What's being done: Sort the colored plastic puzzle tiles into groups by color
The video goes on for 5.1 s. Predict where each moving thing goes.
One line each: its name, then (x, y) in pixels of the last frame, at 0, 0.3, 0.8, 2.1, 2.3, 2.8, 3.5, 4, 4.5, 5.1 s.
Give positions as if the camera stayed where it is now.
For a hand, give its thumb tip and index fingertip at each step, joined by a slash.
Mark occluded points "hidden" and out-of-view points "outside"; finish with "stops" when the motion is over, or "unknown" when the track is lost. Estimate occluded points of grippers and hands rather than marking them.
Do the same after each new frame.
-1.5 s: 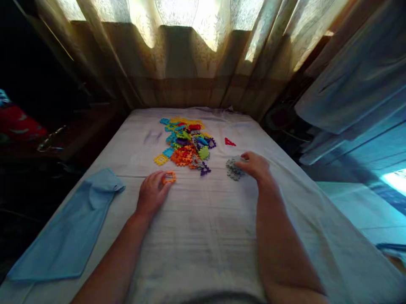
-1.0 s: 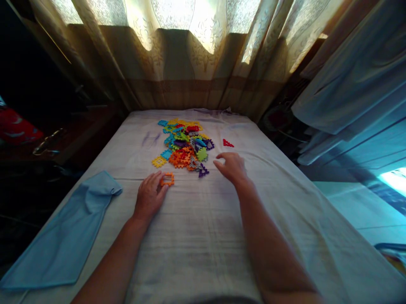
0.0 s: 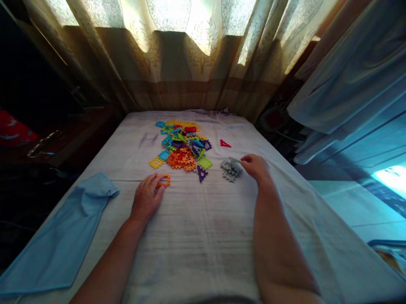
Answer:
orange square frame tile: (164, 181) (165, 178) hidden (156, 184) stops
gray puzzle tile: hidden (196, 168) (195, 168) (235, 165) (233, 167) hidden hidden hidden hidden hidden
gray triangle tile: hidden hidden hidden hidden hidden (186, 162) (192, 173) (188, 175) (238, 158) (247, 168)
bunch of orange tiles: (181, 160) (181, 160) (181, 160) (180, 159) (178, 158) (159, 168) stops
left hand: (162, 186)/(163, 177) (158, 184)/(163, 176) (187, 176)/(188, 166) (186, 174)/(188, 164) (190, 171)/(189, 162) (179, 171)/(177, 165) (186, 177)/(186, 177) (184, 179)/(185, 175) (213, 188)/(213, 178) (176, 181)/(177, 173)
right hand: (242, 163)/(239, 161) (244, 165)/(242, 163) (198, 169)/(195, 167) (238, 165)/(240, 166) (235, 161)/(235, 161) (231, 160)/(231, 159) (217, 161)/(214, 159) (193, 175)/(190, 174) (243, 161)/(241, 161) (218, 159)/(217, 154)

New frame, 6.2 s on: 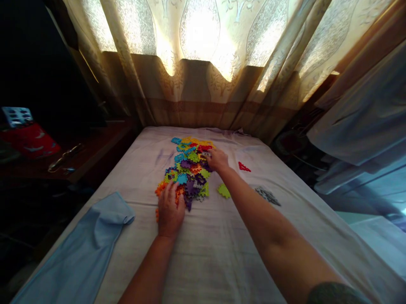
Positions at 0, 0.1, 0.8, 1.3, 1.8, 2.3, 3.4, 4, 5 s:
gray puzzle tile: (206, 155) (208, 154) (240, 168) (262, 187) hidden hidden hidden hidden hidden
gray square tile: hidden hidden hidden hidden hidden (217, 158) (268, 188) (274, 195) hidden
right hand: (208, 156)/(206, 152) (211, 157)/(209, 151) (247, 173)/(245, 172) (269, 187)/(264, 185) (225, 170)/(220, 163) (224, 161)/(221, 160) (272, 186)/(266, 184) (216, 189)/(212, 181) (270, 187)/(267, 185)

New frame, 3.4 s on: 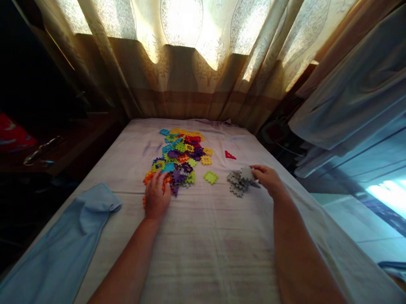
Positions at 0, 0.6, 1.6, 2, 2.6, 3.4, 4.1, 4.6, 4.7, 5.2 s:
gray square tile: hidden hidden hidden hidden (193, 185) (239, 177) (253, 180) (253, 180) (253, 180) hidden
gray square tile: hidden hidden hidden hidden hidden hidden (176, 187) (181, 190) (188, 182) (249, 187)
left hand: (166, 183)/(167, 172) (162, 183)/(164, 172) (165, 183)/(165, 173) (181, 189)/(180, 179) (168, 191)/(158, 180) (169, 192)/(164, 183) (172, 195)/(172, 194) (175, 194)/(176, 194) (175, 193)/(175, 189) (168, 181)/(166, 171)
right hand: (252, 171)/(247, 169) (200, 176)/(197, 170) (250, 172)/(248, 171) (247, 168)/(243, 166) (191, 192)/(189, 189) (245, 173)/(244, 179) (207, 180)/(205, 178) (188, 191)/(183, 187) (193, 186)/(191, 185) (250, 177)/(249, 184)

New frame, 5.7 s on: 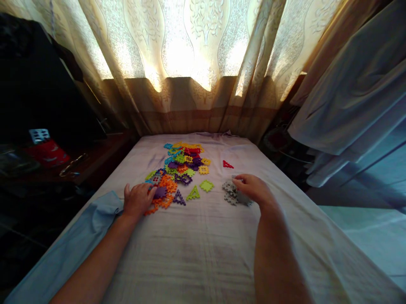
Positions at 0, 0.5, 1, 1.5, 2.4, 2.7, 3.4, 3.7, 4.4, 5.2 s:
red triangle tile: (227, 165) (227, 165) (227, 165) (227, 165) (227, 165) (227, 165) (227, 165) (227, 165) (221, 162) (203, 169)
gray window tile: (157, 179) (159, 178) (160, 177) (162, 178) (233, 174) (238, 185) hidden hidden hidden hidden
pile of gray tiles: (235, 193) (235, 193) (235, 193) (235, 193) (235, 193) (235, 193) (237, 185) (239, 178) stops
left hand: (154, 189)/(154, 188) (160, 182)/(158, 183) (161, 181)/(158, 184) (159, 180)/(159, 183) (174, 195)/(175, 192) (169, 199)/(172, 194) stops
right hand: (234, 181)/(234, 181) (235, 180)/(233, 180) (231, 180)/(230, 180) (229, 181)/(228, 180) (233, 177)/(232, 173) (245, 180)/(246, 180) (226, 189)/(230, 183) (228, 181)/(232, 177) (218, 169)/(220, 169) (207, 166)/(208, 163)

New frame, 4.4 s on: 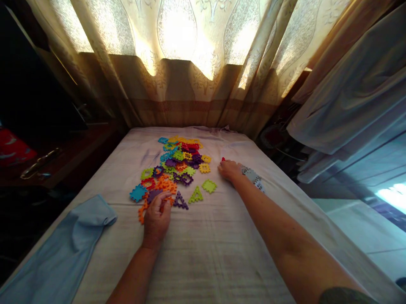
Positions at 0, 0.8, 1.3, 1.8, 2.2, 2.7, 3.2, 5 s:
red triangle tile: (223, 160) (204, 167) stops
pile of gray tiles: (252, 178) (252, 178) (252, 178) (252, 178) (244, 179) (241, 161) (241, 153) (244, 155)
left hand: (167, 201)/(170, 195) (167, 201)/(169, 195) (168, 202)/(170, 197) (168, 201)/(170, 197) (170, 201)/(173, 197) (170, 202)/(173, 198) (169, 201)/(173, 198) (174, 138)/(171, 139)
right hand: (219, 167)/(221, 167) (209, 164)/(209, 160) (244, 163)/(248, 161) (247, 159)/(249, 159) (239, 191)/(242, 174) (232, 164)/(237, 157) (231, 154)/(238, 147) (184, 140)/(187, 137)

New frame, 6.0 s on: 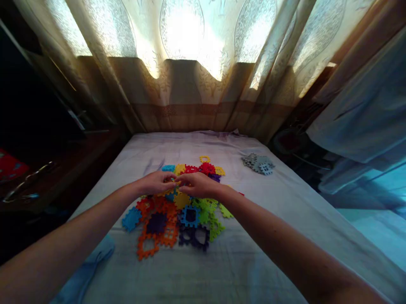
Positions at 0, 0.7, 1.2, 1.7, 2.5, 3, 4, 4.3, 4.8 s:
pile of multicolored tiles: (183, 203) (185, 211) (185, 211) (182, 216) stops
green square frame tile: hidden hidden hidden hidden (219, 230) (218, 234) (261, 228) (265, 228) (265, 228)
left hand: (180, 187)/(179, 185) (164, 186)/(162, 182) (178, 254)/(159, 218) (187, 251)/(170, 216) (185, 264)/(174, 232) (179, 257)/(172, 231) (149, 251)/(149, 233) (152, 251)/(153, 235) (154, 252)/(156, 235)
right hand: (180, 190)/(173, 184) (182, 183)/(182, 175) (225, 193)/(230, 188) (209, 196)/(204, 193) (228, 240)/(230, 231) (213, 244)/(217, 231) (255, 226)/(251, 216) (226, 241)/(228, 233) (232, 244)/(228, 236)

